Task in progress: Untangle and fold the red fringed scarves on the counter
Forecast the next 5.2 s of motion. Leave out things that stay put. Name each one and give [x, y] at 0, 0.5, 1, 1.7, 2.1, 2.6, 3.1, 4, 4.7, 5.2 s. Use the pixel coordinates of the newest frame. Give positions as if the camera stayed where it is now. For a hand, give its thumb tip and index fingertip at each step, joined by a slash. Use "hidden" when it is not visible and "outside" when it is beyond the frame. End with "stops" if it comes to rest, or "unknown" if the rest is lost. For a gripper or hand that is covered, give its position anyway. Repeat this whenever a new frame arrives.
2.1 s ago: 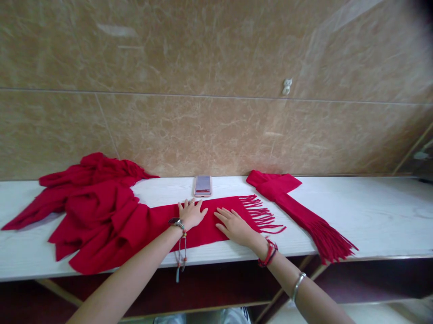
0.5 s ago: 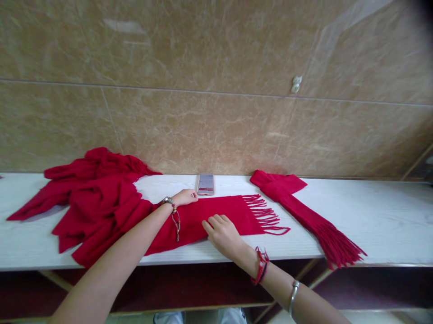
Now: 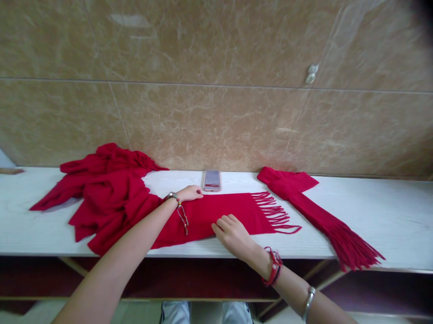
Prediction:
red fringed scarf: [200, 218] [190, 221] [176, 222] [207, 215] [207, 215] [207, 215] [207, 215] [174, 227] [191, 221] [180, 225]
folded red fringed scarf: [313, 212] [313, 212] [313, 212] [313, 212] [298, 186] [321, 187] [328, 188] [333, 208] stops
left hand: [202, 198]/[202, 199] [172, 198]/[170, 191] [148, 206]/[145, 196] [207, 194]/[207, 184] [275, 188]/[265, 177] [304, 189]/[290, 179] [297, 187]/[285, 176] [147, 209]/[146, 198] [116, 204]/[125, 196] [136, 205]/[149, 198]
right hand: [215, 230]/[215, 232] [213, 236]/[211, 224] unknown

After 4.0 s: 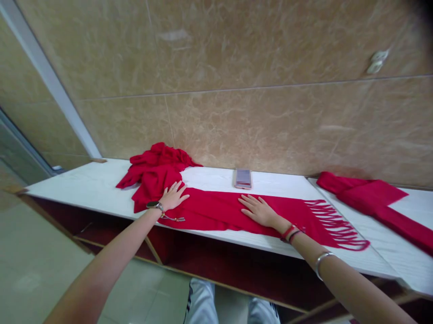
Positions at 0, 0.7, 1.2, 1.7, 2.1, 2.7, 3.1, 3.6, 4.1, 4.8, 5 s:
red fringed scarf: [215, 210] [229, 208] [222, 208] [226, 208] [224, 208] [227, 210] [233, 210] [232, 212] [233, 212] [237, 207] [236, 201]
left hand: [188, 195]/[187, 186] [166, 188]/[171, 183] [181, 190]/[190, 186] [165, 189]/[175, 186] [167, 205]/[170, 207] [166, 211]/[170, 210] [200, 212]/[217, 211] [199, 215]/[215, 212] [201, 222]/[214, 221] [216, 204]/[218, 193] [214, 198]/[216, 189]
right hand: [243, 211]/[238, 200] [275, 208]/[269, 198] [238, 216]/[228, 207] [247, 204]/[236, 199] [242, 215]/[233, 215] [266, 222]/[249, 206] [279, 222]/[259, 214] [291, 228]/[269, 218] [288, 233]/[272, 224] [273, 220]/[266, 205] unknown

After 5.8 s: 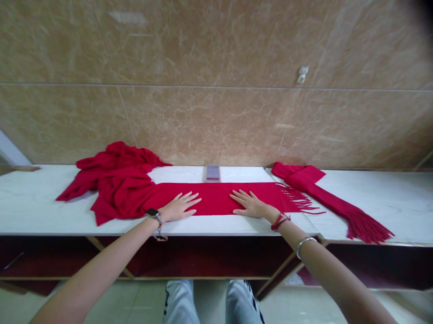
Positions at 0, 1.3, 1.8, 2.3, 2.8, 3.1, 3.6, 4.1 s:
red fringed scarf: [206, 199] [200, 194] [200, 192] [200, 193] [202, 198] [194, 201] [188, 198] [184, 200]
left hand: [195, 212]/[202, 200] [210, 214]/[210, 213] [208, 212]/[209, 212] [209, 216]/[213, 212] [194, 213]/[201, 205] [177, 213]/[184, 204] [174, 208]/[179, 199] [164, 209]/[170, 199]
right hand: [233, 213]/[229, 195] [233, 213]/[226, 212] [223, 214]/[222, 214] [227, 217]/[220, 216] [223, 220]/[214, 213] [213, 214]/[204, 206] [195, 215]/[189, 204] [193, 217]/[188, 205]

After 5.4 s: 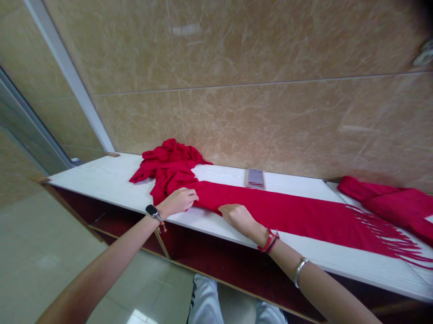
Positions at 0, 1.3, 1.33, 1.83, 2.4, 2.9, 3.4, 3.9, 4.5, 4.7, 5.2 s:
red fringed scarf: [225, 197] [221, 199] [220, 200] [231, 203] [241, 205] [248, 206] [248, 205] [246, 207] stops
left hand: [194, 202]/[195, 204] [203, 201]/[206, 204] [206, 199]/[211, 201] [221, 217]/[223, 200] [234, 201]/[233, 190] [240, 200]/[240, 190] unknown
right hand: [222, 214]/[221, 216] [226, 212]/[219, 208] [228, 209]/[221, 204] [235, 219]/[236, 203] [261, 205]/[261, 191] [282, 212]/[280, 200] [332, 213]/[331, 203] [269, 203]/[264, 195] [293, 196]/[289, 194] [296, 196]/[291, 194] [303, 198]/[297, 198]

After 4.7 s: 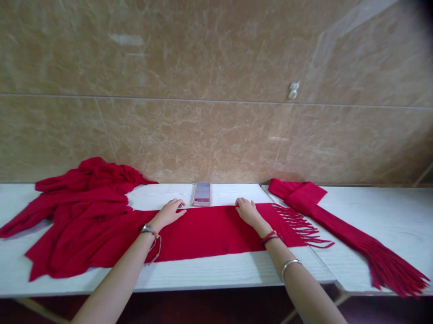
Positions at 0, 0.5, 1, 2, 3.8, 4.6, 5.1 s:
red fringed scarf: [194, 232] [192, 233] [191, 237] [196, 247] [199, 232] stops
left hand: [186, 209]/[186, 207] [177, 212]/[177, 213] [161, 218]/[162, 218] [186, 245]/[188, 243] [191, 236]/[196, 223] stops
right hand: [239, 208]/[236, 206] [244, 209]/[240, 209] [269, 213]/[264, 214] [260, 247]/[252, 238] [286, 224]/[289, 222] [271, 222]/[275, 219] [286, 225]/[293, 225]

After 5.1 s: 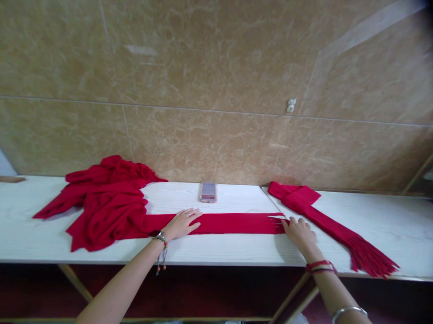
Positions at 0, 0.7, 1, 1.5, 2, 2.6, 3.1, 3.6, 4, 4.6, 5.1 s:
red fringed scarf: [206, 223] [208, 224] [207, 223] [207, 223] [208, 223] [208, 222] [208, 222] [203, 223] [207, 224] [206, 223] [188, 226]
left hand: [202, 225]/[205, 215] [202, 225]/[205, 215] [201, 224]/[204, 214] [201, 224]/[204, 214] [201, 223]/[204, 214] [201, 223]/[204, 214] [201, 224]/[204, 215] [201, 224]/[204, 214] [201, 224]/[205, 215] [200, 223]/[204, 215] [172, 225]/[172, 215]
right hand: [284, 220]/[290, 221] [280, 221]/[286, 222] [264, 221]/[269, 220] [259, 217]/[263, 215] [263, 217]/[267, 213] [232, 217]/[233, 206] [261, 221]/[253, 217] [209, 223]/[207, 212] [236, 223]/[231, 213] [225, 221]/[222, 210] [213, 225]/[211, 214]

